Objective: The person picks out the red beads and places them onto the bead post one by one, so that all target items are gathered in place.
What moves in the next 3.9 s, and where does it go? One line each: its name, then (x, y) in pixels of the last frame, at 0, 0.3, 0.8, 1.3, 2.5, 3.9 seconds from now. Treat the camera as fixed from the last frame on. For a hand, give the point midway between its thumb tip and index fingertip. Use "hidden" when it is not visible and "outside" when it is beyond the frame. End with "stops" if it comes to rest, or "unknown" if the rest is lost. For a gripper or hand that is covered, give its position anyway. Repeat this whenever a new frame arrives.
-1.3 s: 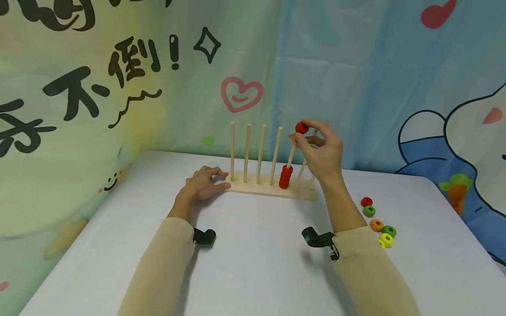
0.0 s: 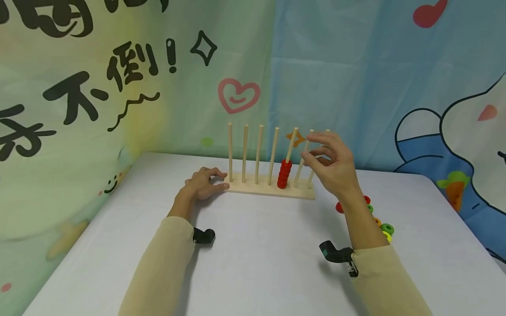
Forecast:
right hand: (310, 148) (313, 154) (323, 161) (342, 172) (348, 188) (355, 206)

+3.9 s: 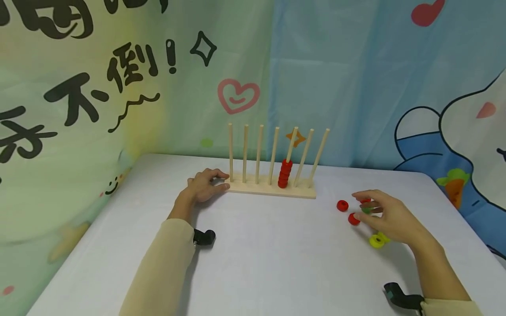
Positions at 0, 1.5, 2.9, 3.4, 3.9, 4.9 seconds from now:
red wooden bead: (353, 219) (353, 220) (351, 211) (346, 204) (337, 192) (324, 179)
right hand: (356, 204) (353, 219) (348, 212) (343, 205) (335, 194) (324, 180)

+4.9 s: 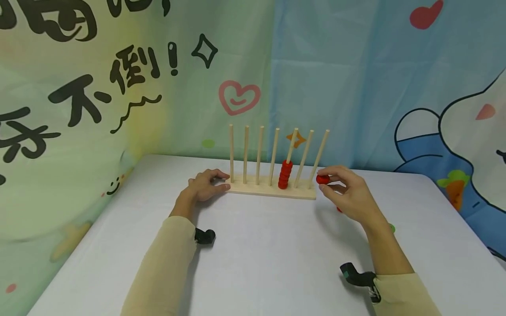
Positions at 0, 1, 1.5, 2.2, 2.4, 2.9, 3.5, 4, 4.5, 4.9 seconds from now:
red wooden bead: (323, 179) (308, 170) (302, 159) (299, 147) (297, 144) (300, 136) (298, 128) (288, 158) stops
right hand: (324, 181) (311, 172) (304, 162) (300, 149) (300, 145) (302, 137) (300, 130) (301, 130) (309, 142) (313, 153)

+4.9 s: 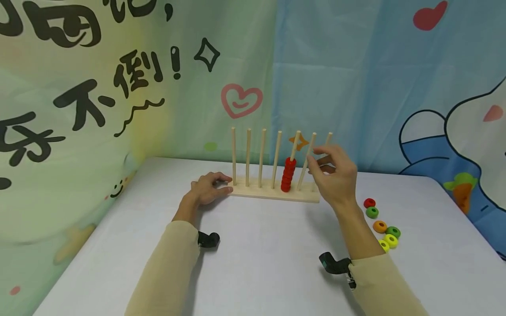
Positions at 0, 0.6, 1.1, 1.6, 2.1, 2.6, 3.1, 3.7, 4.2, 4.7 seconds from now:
right hand: (315, 155) (333, 167) (343, 176) (352, 182) (351, 189) (351, 194) (345, 202) (344, 207) (342, 202) (342, 201)

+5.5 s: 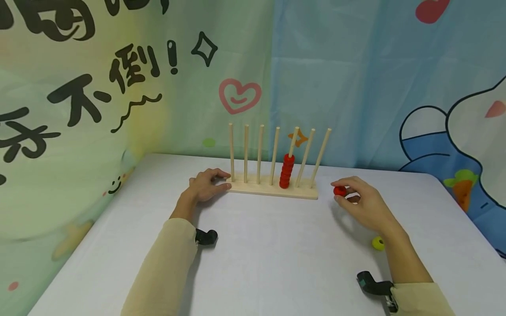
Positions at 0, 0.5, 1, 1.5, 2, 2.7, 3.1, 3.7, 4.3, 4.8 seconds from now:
red wooden bead: (340, 190) (338, 188) (332, 183) (323, 175) (314, 165) (298, 158) (298, 150) (300, 135) (297, 126) (290, 142)
right hand: (337, 191) (335, 187) (331, 184) (322, 177) (312, 167) (299, 160) (301, 152) (300, 136) (297, 128) (298, 128)

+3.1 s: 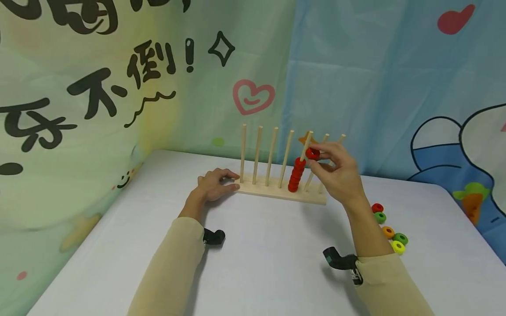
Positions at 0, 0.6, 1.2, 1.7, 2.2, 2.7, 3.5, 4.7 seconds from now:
red wooden bead: (312, 154) (315, 139) (312, 131) (304, 146) (302, 155) stops
right hand: (315, 156) (315, 140) (313, 132) (314, 132) (320, 143) (326, 156) (353, 175) (372, 191)

